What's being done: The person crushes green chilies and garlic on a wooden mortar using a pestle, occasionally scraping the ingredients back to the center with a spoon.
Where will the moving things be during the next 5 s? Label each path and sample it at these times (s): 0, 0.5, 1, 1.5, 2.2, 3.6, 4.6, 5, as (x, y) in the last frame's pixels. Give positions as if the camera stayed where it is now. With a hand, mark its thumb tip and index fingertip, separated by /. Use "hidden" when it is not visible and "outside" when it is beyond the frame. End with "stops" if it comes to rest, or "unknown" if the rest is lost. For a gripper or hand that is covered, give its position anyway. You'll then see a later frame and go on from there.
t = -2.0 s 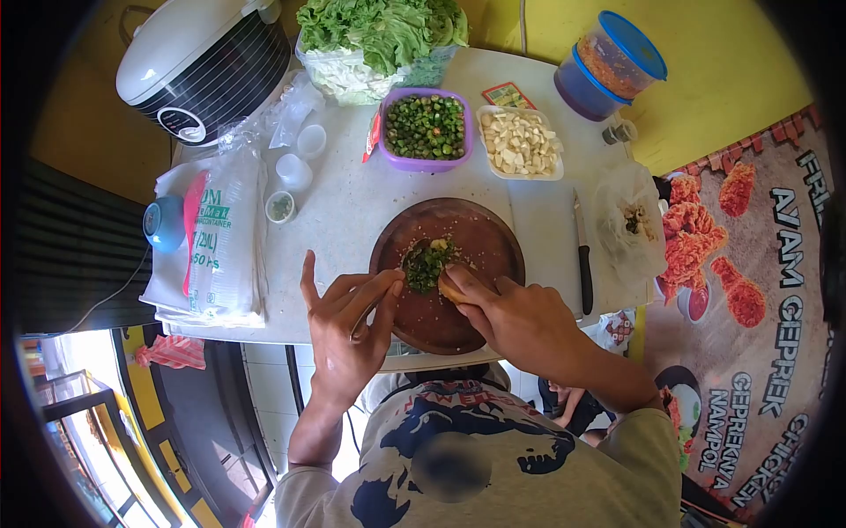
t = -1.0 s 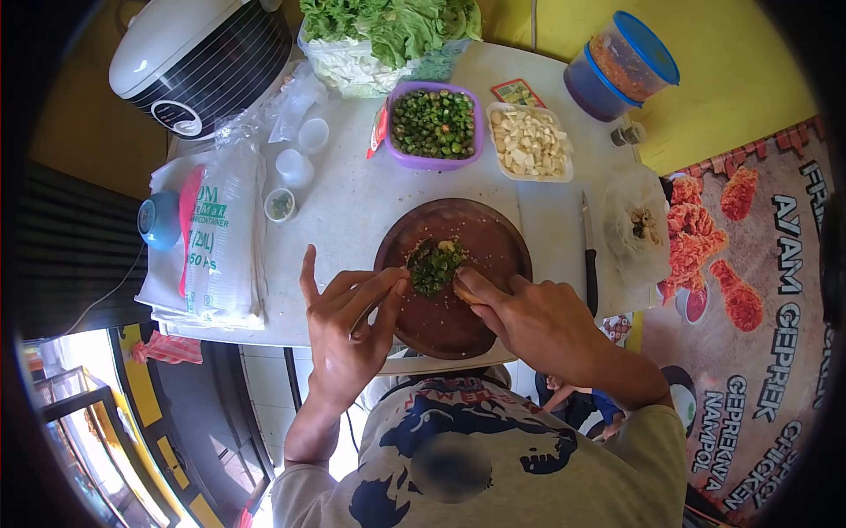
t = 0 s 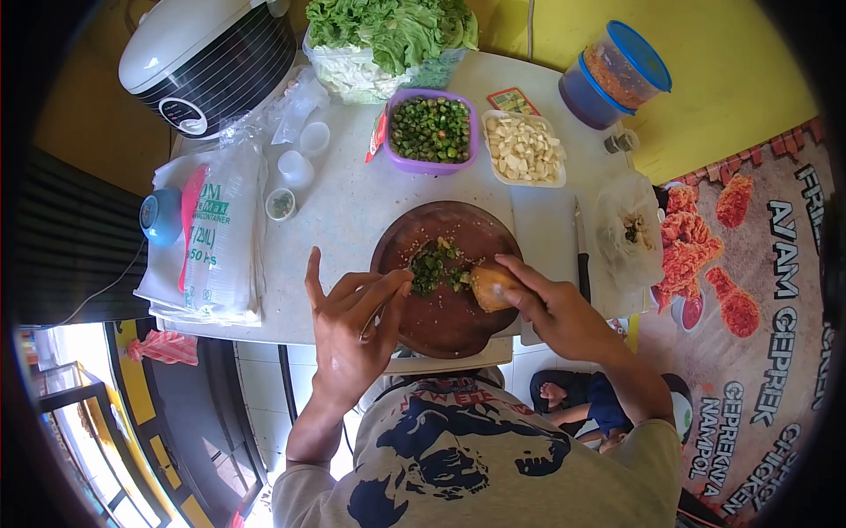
wooden pestle: (497, 288) (471, 284) (468, 277) (462, 275) (501, 279) (464, 271) (483, 261) (468, 264)
metal spoon: (383, 306) (383, 307) (383, 302) (379, 300) (408, 301) (380, 304) stops
left hand: (400, 292)/(406, 277) (398, 290)/(405, 277) (399, 290)/(406, 275) (397, 283)/(403, 268) (417, 302)/(422, 288) (390, 304)/(394, 291) stops
right hand: (509, 300)/(501, 268) (478, 307)/(462, 267) (485, 294)/(466, 256) (482, 295)/(460, 256) (517, 284)/(503, 254) (473, 304)/(465, 254) (498, 270)/(493, 235) (476, 284)/(470, 239)

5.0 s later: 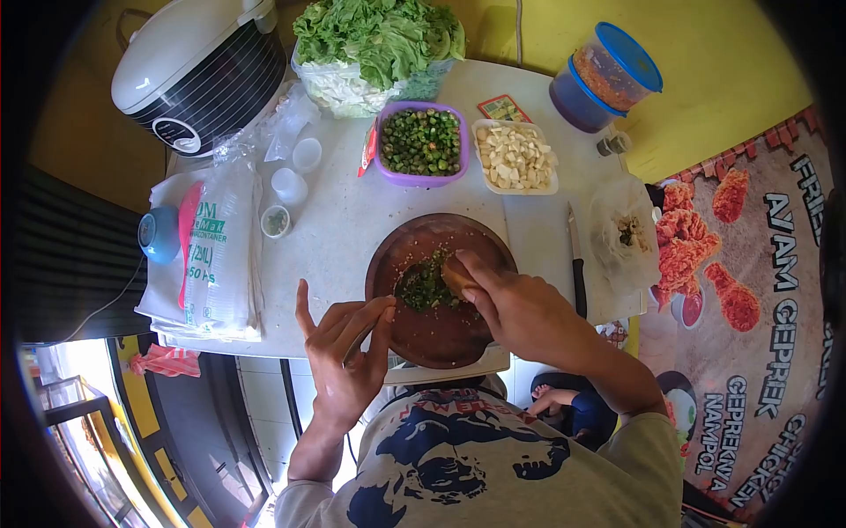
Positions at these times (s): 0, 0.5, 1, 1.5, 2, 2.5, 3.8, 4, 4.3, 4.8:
wooden pestle: (461, 276) (464, 276) (489, 287) (477, 300) (447, 286) (462, 278) (449, 295) (477, 325) (470, 315) (498, 279)
metal spoon: (375, 319) (381, 310) (356, 335) (393, 323) (370, 291) (376, 285) (372, 310) (363, 307) (369, 300) (364, 318)
left hand: (386, 314)/(391, 304) (390, 303)/(396, 295) (364, 326)/(366, 321) (402, 323)/(406, 313) (376, 293)/(380, 281) (383, 283)/(386, 273) (378, 313)/(382, 305) (377, 306)/(377, 297) (383, 297)/(383, 290) (379, 310)/(376, 307)
right hand: (469, 296)/(463, 251) (473, 297)/(461, 256) (495, 307)/(490, 253) (489, 320)/(485, 267) (465, 312)/(440, 269) (474, 288)/(462, 237) (460, 335)/(426, 301) (496, 360)/(460, 336) (487, 349)/(453, 325) (510, 278)/(497, 249)

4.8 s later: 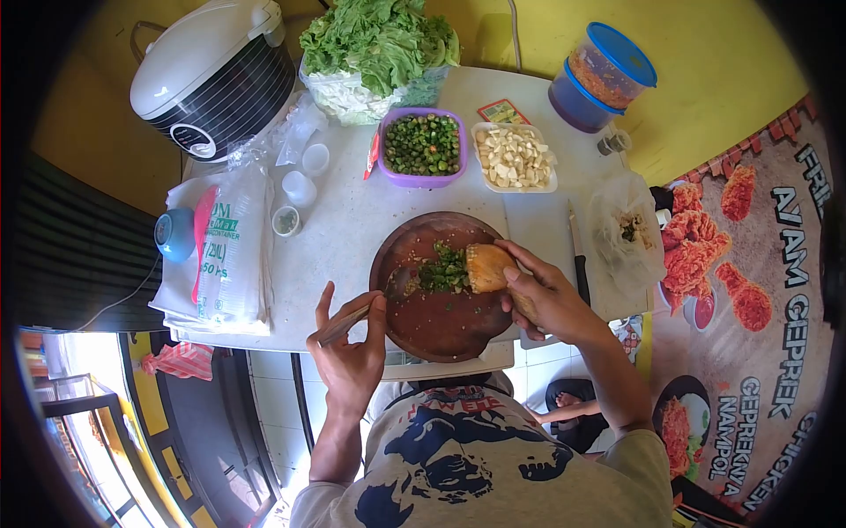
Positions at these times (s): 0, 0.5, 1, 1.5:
wooden pestle: (497, 273) (499, 281) (500, 310) (470, 302)
metal spoon: (366, 309) (374, 279) (390, 314) (384, 314)
left hand: (380, 302)/(378, 299) (385, 273)/(386, 266) (407, 315)/(411, 302) (397, 312)/(398, 301)
right hand: (508, 271)/(497, 245) (507, 281)/(495, 250) (516, 302)/(499, 282) (477, 322)/(476, 272)

